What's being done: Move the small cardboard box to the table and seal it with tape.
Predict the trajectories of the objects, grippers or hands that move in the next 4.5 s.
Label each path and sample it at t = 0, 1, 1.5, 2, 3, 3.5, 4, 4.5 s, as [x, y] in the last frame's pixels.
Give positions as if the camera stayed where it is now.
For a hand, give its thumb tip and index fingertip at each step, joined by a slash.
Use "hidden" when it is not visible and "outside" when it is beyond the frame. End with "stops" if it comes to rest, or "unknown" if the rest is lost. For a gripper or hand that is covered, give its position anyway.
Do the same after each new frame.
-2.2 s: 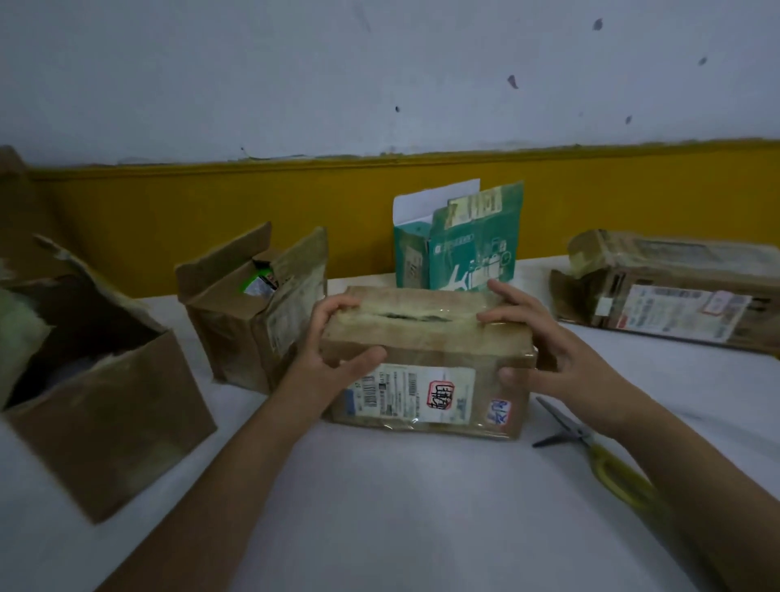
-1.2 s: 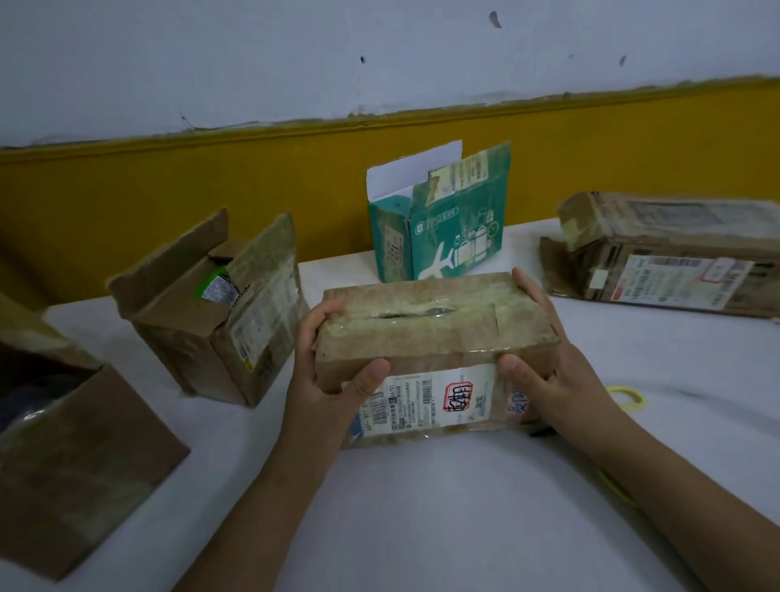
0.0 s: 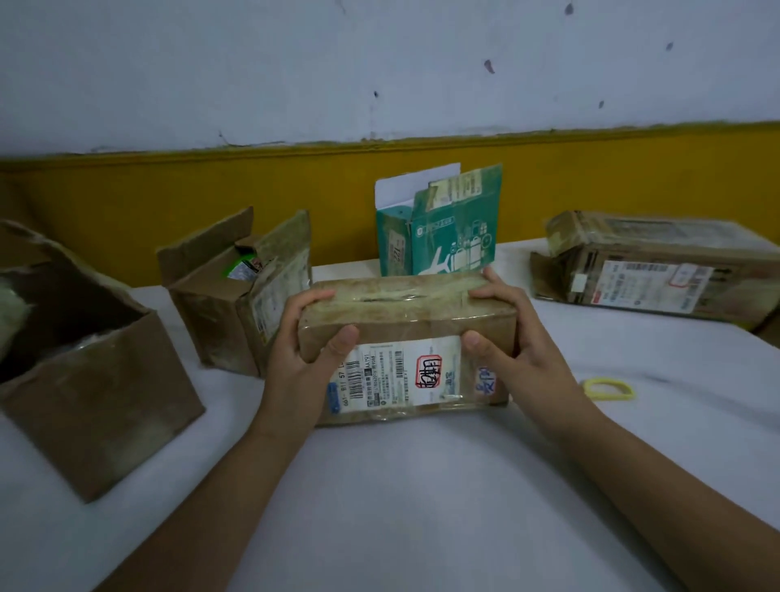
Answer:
small cardboard box with shipping label: [408, 349] [374, 362] [374, 362] [374, 362] [374, 362] [374, 362] [365, 362] [364, 349]
yellow tape roll: hidden outside outside hidden [395, 573] [494, 438] [495, 462] [449, 455]
left hand: [353, 327]/[338, 298] outside outside outside [423, 426]/[411, 417] [498, 396]/[455, 355] [496, 395]/[516, 405] [464, 414]/[485, 374]
right hand: [466, 338]/[469, 295] [349, 427]/[347, 370] outside outside [418, 328]/[411, 307] [433, 279]/[396, 262] [421, 356]/[380, 296] [401, 343]/[382, 284]

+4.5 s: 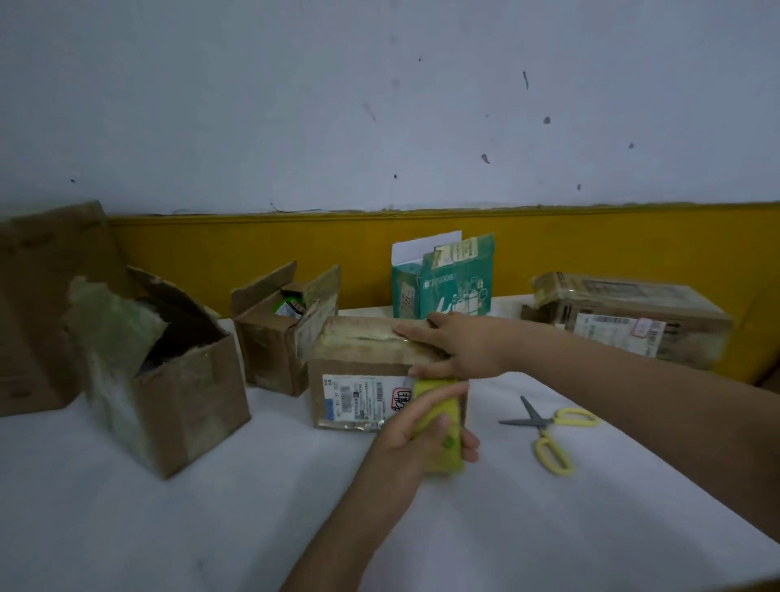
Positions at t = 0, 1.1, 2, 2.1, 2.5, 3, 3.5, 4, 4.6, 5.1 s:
small cardboard box with shipping label: [380, 372] [398, 343] [398, 358] [398, 356] [440, 352] [437, 357] [444, 345] [440, 345] [407, 342] [423, 345]
yellow tape roll: [439, 425] [413, 421] [391, 427] [389, 422] [387, 371] [396, 411] [394, 380] [388, 398] [417, 393] [407, 403]
left hand: [452, 411]/[468, 385] [431, 374]/[440, 355] [416, 375]/[408, 397] [417, 372]/[397, 405] [401, 356]/[385, 354] [429, 382]/[404, 383] [393, 365]/[409, 317] [375, 366]/[411, 326] [409, 384]/[427, 325] [396, 385]/[403, 326]
right hand: [409, 366]/[396, 323] [420, 310]/[431, 320] [401, 373]/[405, 320] [401, 365]/[405, 315] [443, 329]/[449, 343] [452, 315]/[452, 295] [458, 309]/[461, 305] [458, 304]/[459, 319] [437, 340]/[436, 309] [428, 350]/[447, 315]

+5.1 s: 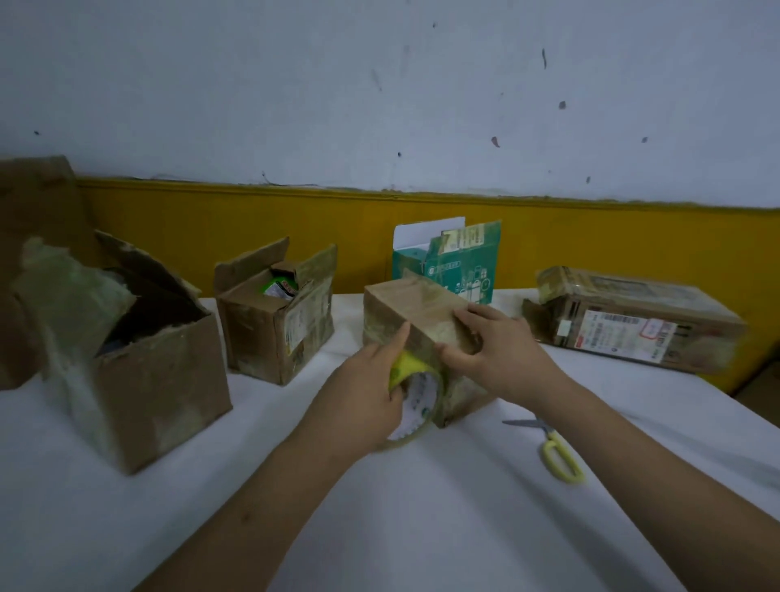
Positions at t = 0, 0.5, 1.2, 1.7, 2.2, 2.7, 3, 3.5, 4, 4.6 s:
small cardboard box with shipping label: [427, 336] [449, 336] [419, 335] [428, 343] [418, 339] stops
yellow tape roll: [412, 400] [414, 370] [403, 405] [409, 399] [444, 432] [466, 421] [457, 419] [455, 418] [452, 421] [447, 425]
yellow-handled scissors: [555, 442] [555, 442] [555, 442] [555, 442] [555, 442] [564, 437] [582, 427] [559, 416] [513, 383] [505, 397]
left hand: [397, 379]/[407, 314] [394, 361]/[413, 292] [391, 369]/[436, 329] [397, 387]/[424, 319] [453, 386]/[433, 370] [478, 373]/[462, 376] [466, 371]/[461, 373] [470, 379]/[462, 376] [465, 380]/[461, 382] [459, 375]/[457, 379]
right hand: [434, 342]/[453, 305] [459, 318]/[470, 304] [435, 331]/[436, 300] [431, 338]/[436, 310] [452, 362]/[452, 291] [560, 452]/[572, 417] [583, 436]/[593, 443] [570, 404]/[538, 451] [515, 378]/[511, 418] [504, 408]/[506, 427]

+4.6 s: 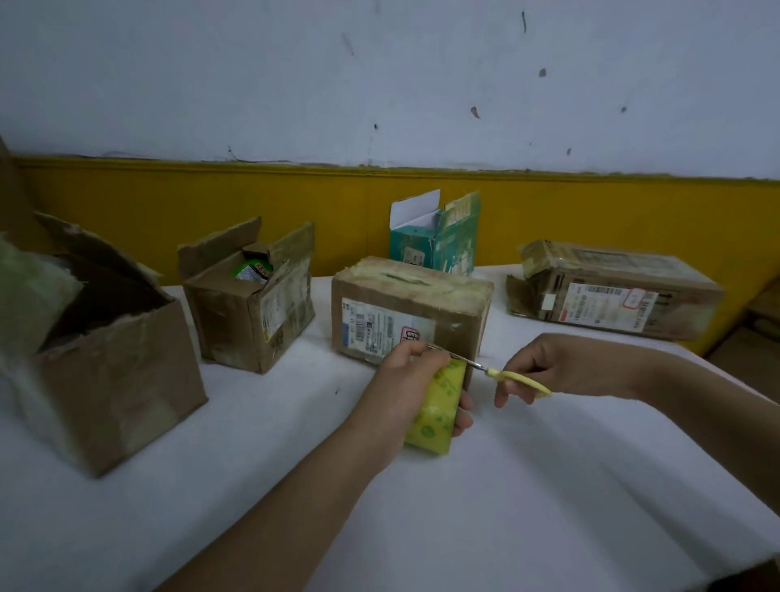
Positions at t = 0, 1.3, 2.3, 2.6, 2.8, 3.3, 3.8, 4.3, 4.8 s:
small cardboard box with shipping label: [411, 315] [411, 315] [411, 315] [411, 315] [411, 315] [411, 315] [411, 325] [393, 318] [396, 334]
yellow tape roll: [436, 405] [448, 418] hidden outside outside outside outside hidden hidden
yellow-handled scissors: [496, 373] hidden hidden hidden hidden hidden [580, 391] stops
left hand: [447, 354]/[445, 357] [455, 381]/[455, 365] outside outside outside outside [310, 422]/[320, 403] [354, 348]/[348, 318] [414, 332]/[392, 285]
right hand: [494, 385]/[496, 404] [452, 350]/[461, 363] outside outside outside [88, 553]/[109, 496] [453, 328]/[460, 300] [429, 345]/[440, 298] [435, 350]/[437, 303]

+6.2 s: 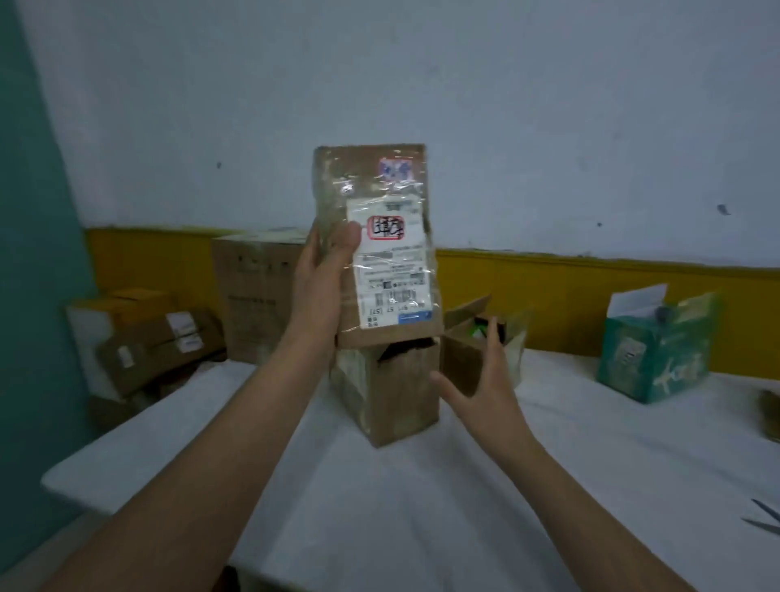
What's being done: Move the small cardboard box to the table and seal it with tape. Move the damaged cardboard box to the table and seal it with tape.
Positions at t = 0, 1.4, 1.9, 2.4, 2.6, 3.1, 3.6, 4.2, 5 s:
small cardboard box with shipping label: [378, 244] [394, 360] [373, 328] stops
damaged cardboard box with torn flaps: [388, 388] [388, 388] [388, 388] [388, 388] [388, 388] [504, 373] [444, 412] [448, 430] [448, 430]
left hand: [367, 229]/[354, 225] [386, 348]/[395, 340] [360, 345]/[342, 328] [360, 366]/[351, 340] [414, 335]/[406, 319] [476, 337]/[471, 311] [409, 348]/[422, 347] [294, 475]/[288, 462] [307, 576]/outside
right hand: [425, 370]/[491, 311] [393, 393]/[410, 343] [379, 357]/[401, 324] [384, 357]/[400, 334] [430, 356]/[418, 340] [532, 343]/[530, 345] [469, 376]/[486, 336] [337, 522]/[335, 502] [340, 527]/[309, 536]

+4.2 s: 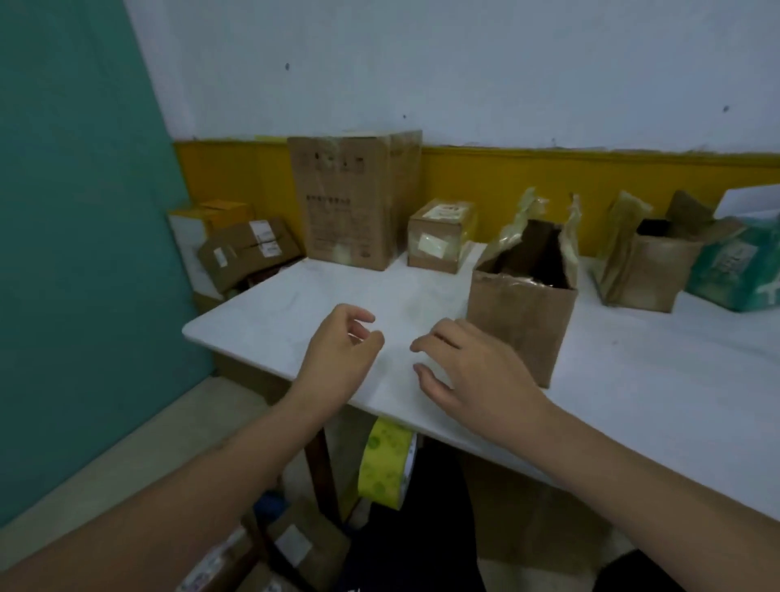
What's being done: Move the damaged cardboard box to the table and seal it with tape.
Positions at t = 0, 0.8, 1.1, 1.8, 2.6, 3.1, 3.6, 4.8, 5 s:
yellow tape roll: [388, 463] [373, 455] [351, 352] [633, 316] [755, 273] [672, 194] [649, 225] [671, 270] [771, 189]
damaged cardboard box with torn flaps: [524, 299] [524, 299] [524, 299] [530, 297] [526, 282] [529, 282] [521, 287] [528, 324] [519, 314]
left hand: [379, 329]/[373, 320] [390, 406]/[386, 417] [408, 307]/[392, 324] [570, 132]/[546, 133] [593, 229]/[585, 222] [572, 272]/[596, 257] [580, 198]/[572, 203] [620, 214]/[602, 229] [640, 210]/[625, 215]
right hand: [417, 364]/[414, 352] [416, 377]/[390, 381] [404, 337]/[378, 344] [631, 219]/[605, 243] [732, 173]/[700, 201] [679, 105]/[652, 134] [637, 167]/[620, 184] [663, 188]/[632, 208] outside/[748, 115]

